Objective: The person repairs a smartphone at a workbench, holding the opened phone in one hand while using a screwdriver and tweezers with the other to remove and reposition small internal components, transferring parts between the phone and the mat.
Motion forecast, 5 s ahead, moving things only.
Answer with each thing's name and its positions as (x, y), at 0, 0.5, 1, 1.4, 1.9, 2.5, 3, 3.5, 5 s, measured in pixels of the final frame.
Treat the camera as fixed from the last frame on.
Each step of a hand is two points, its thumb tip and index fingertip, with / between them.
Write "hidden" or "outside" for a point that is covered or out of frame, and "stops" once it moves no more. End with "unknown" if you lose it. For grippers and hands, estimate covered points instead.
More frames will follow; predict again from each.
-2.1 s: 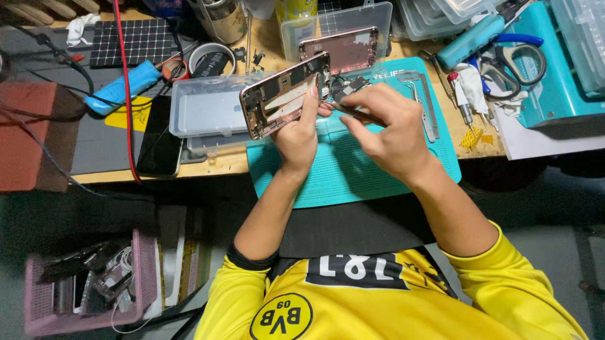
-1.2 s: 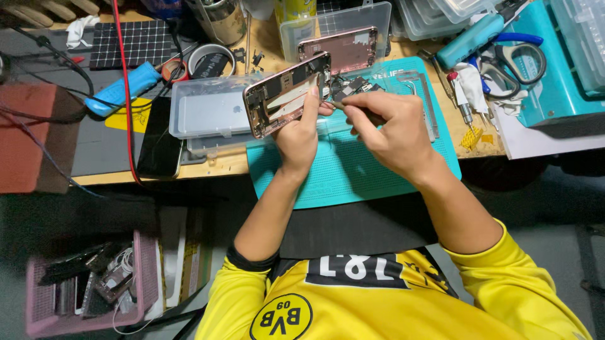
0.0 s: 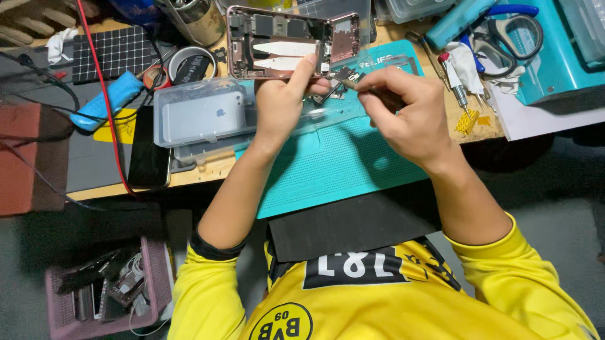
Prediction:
opened rose-gold phone with exposed internals: (279, 44) (236, 59) (248, 69) (280, 53) (283, 67) (268, 83) (279, 93) (282, 95) (254, 75)
brass precision screwdriver: (369, 92) (402, 59) (364, 51) (406, 64) (390, 103) hidden hidden hidden hidden
curved metal tweezers: (393, 90) (393, 90) (393, 90) (393, 90) (407, 82) (324, 86) (299, 92) (306, 95) (329, 91)
left hand: (309, 59)/(321, 70) (268, 61)/(284, 67) (285, 79)/(298, 84) (313, 69)/(325, 77) (309, 79)/(321, 84) (304, 82)/(316, 76) (319, 87)/(277, 38) (321, 89)/(279, 43) (284, 80)/(294, 72)
right hand: (364, 93)/(361, 88) (383, 66)/(382, 51) (362, 61)/(363, 62) (401, 74)/(411, 69) (409, 91)/(418, 81) (352, 84)/(354, 70) (337, 85)/(340, 74) (334, 85)/(335, 75) (380, 78)/(387, 68)

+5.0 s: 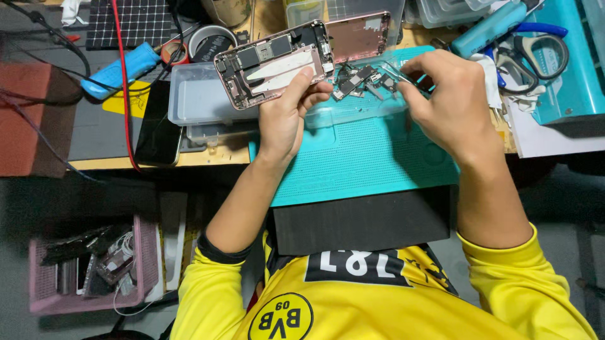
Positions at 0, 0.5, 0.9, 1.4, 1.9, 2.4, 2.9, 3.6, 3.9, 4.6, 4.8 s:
opened rose-gold phone with exposed internals: (274, 65) (282, 75) (283, 72) (290, 76) (299, 85) (299, 85) (300, 87) (301, 93) (299, 93) (343, 91) (341, 94)
curved metal tweezers: (408, 81) (393, 89) (390, 88) (389, 84) (384, 79) (365, 88) (362, 89) (362, 87) (358, 84) (364, 74) (356, 80)
left hand: (305, 73)/(315, 67) (315, 79)/(331, 79) (313, 80)/(329, 78) (322, 86)/(337, 82) (335, 92)/(322, 43) (334, 93)/(315, 40) (337, 92)/(318, 40) (339, 99)/(323, 50) (340, 98)/(315, 45) (292, 99)/(313, 41) (284, 75)/(317, 36)
right hand: (401, 83)/(410, 73) (385, 91)/(391, 80) (383, 90)/(394, 85) (376, 84)/(386, 76) (373, 79)/(379, 68) (364, 91)/(363, 75) (359, 92)/(360, 78) (357, 90)/(359, 75) (355, 88)/(358, 75) (360, 79)/(364, 66) (352, 85)/(357, 70)

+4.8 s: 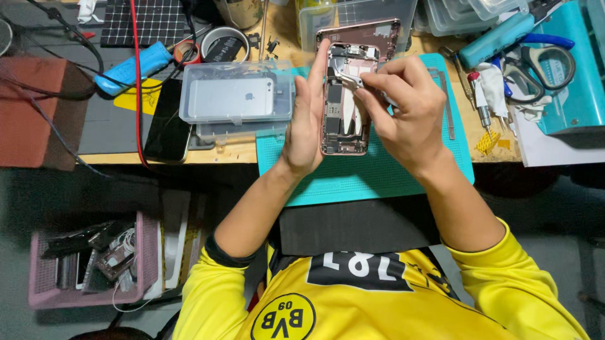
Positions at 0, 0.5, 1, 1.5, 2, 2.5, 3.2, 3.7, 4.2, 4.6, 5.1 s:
opened rose-gold phone with exposed internals: (349, 99) (336, 108) (335, 107) (332, 114) (322, 94) (361, 62) (339, 86) (343, 96) (345, 98) (346, 100) (345, 108)
curved metal tweezers: (365, 86) (349, 95) (352, 90) (358, 89) (390, 74) (417, 63) (386, 78) (388, 81) (392, 77) (391, 77) (396, 80)
left hand: (294, 79)/(327, 42) (298, 66)/(336, 40) (303, 65)/(338, 41) (315, 79)/(340, 48) (332, 66)/(344, 41) (366, 70)/(366, 30) (332, 50)/(359, 18) (336, 59)/(364, 33) (339, 56)/(370, 38) (340, 56)/(375, 42) (344, 63)/(378, 56)
right hand: (360, 90)/(365, 76) (344, 99)/(349, 85) (348, 95)/(349, 81) (353, 94)/(348, 85) (385, 76)/(381, 72) (415, 67)/(417, 61) (383, 81)/(388, 72) (385, 80)/(389, 72) (386, 77)/(391, 72) (385, 75)/(394, 74) (390, 80)/(397, 79)

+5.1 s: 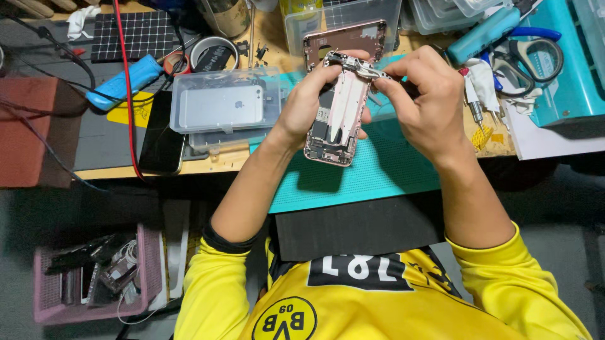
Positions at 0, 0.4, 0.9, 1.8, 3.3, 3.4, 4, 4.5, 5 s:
opened rose-gold phone with exposed internals: (337, 109) (339, 108) (341, 110) (338, 109) (333, 113) (333, 113) (332, 111) (325, 103) (330, 104)
left hand: (334, 64)/(368, 55) (332, 63)/(366, 49) (335, 65)/(370, 52) (328, 67)/(357, 47) (326, 67)/(355, 55) (325, 67)/(354, 55) (324, 65)/(353, 54) (312, 56)/(344, 50) (313, 58)/(340, 54)
right hand: (381, 79)/(388, 78) (381, 78)/(387, 77) (381, 81)/(388, 79) (379, 85)/(388, 83) (378, 88)/(390, 88) (376, 88)/(387, 87) (381, 89)/(391, 92) (388, 81)/(397, 85) (374, 76)/(385, 79)

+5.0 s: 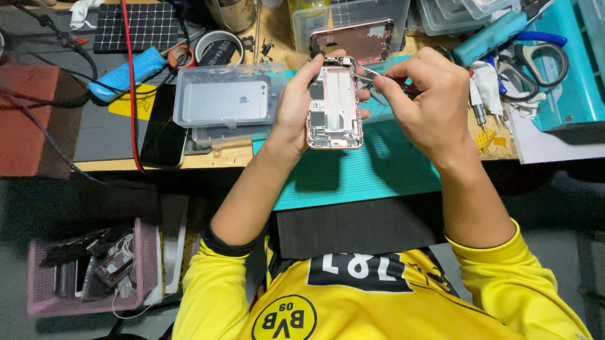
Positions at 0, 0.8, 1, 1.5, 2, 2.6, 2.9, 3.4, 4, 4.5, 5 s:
opened rose-gold phone with exposed internals: (334, 103) (338, 115) (339, 118) (336, 116) (341, 113) (340, 111) (341, 112) (333, 110) (324, 112) (293, 91) (301, 83)
curved metal tweezers: (389, 82) (394, 77) (398, 77) (390, 85) (404, 71) (381, 84) (381, 81) (376, 85) (408, 62) (389, 97) (390, 92)
left hand: (318, 57)/(344, 53) (329, 63)/(359, 61) (333, 65)/(362, 63) (329, 64)/(355, 55) (346, 81)/(355, 56) (345, 78)/(356, 59) (347, 81)/(357, 59) (337, 82)/(347, 67) (325, 71)/(341, 72) (283, 49)/(308, 52) (286, 44)/(317, 45)
right hand: (379, 76)/(389, 79) (390, 73)/(396, 75) (398, 73)/(404, 75) (383, 90)/(387, 82) (395, 77)/(393, 56) (373, 87)/(369, 62) (375, 84)/(373, 65) (373, 89)/(375, 73) (408, 74)/(410, 62) (385, 95)/(389, 90) (390, 99)/(391, 89)

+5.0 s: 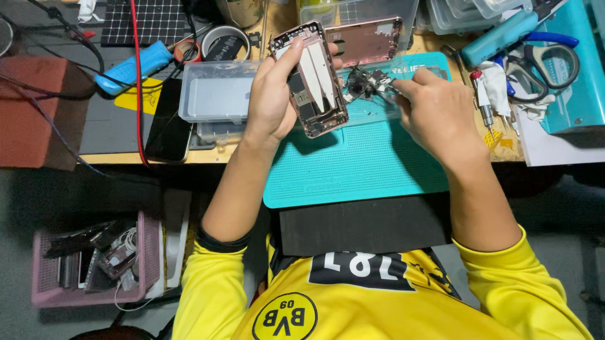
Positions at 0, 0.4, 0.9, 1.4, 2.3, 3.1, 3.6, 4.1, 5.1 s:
opened rose-gold phone with exposed internals: (308, 80) (315, 62) (354, 66) (366, 91) (358, 76) (329, 71) (329, 71) (329, 66) (322, 70)
brass precision screwdriver: (419, 115) (419, 115) (419, 115) (419, 115) (424, 105) (405, 84) (399, 94) (387, 87) (394, 83)
curved metal tweezers: (397, 92) (408, 81) (443, 54) (463, 68) (440, 81) (440, 81) (440, 81) (440, 81) hidden
left hand: (294, 41)/(325, 42) (277, 27)/(312, 7) (285, 49)/(348, 47) (367, 83)/(386, 80) (371, 85)/(387, 67) (351, 76)/(357, 54) (350, 79)/(357, 58) (348, 79)/(350, 59) (346, 75)/(345, 41)
right hand: (397, 98)/(398, 89) (392, 88)/(394, 85) (412, 62)/(405, 69) (447, 75)/(455, 81) (409, 117)/(423, 107) (404, 96)/(405, 84) (388, 94)/(387, 81) (383, 88)/(380, 82) (380, 89)/(382, 78)

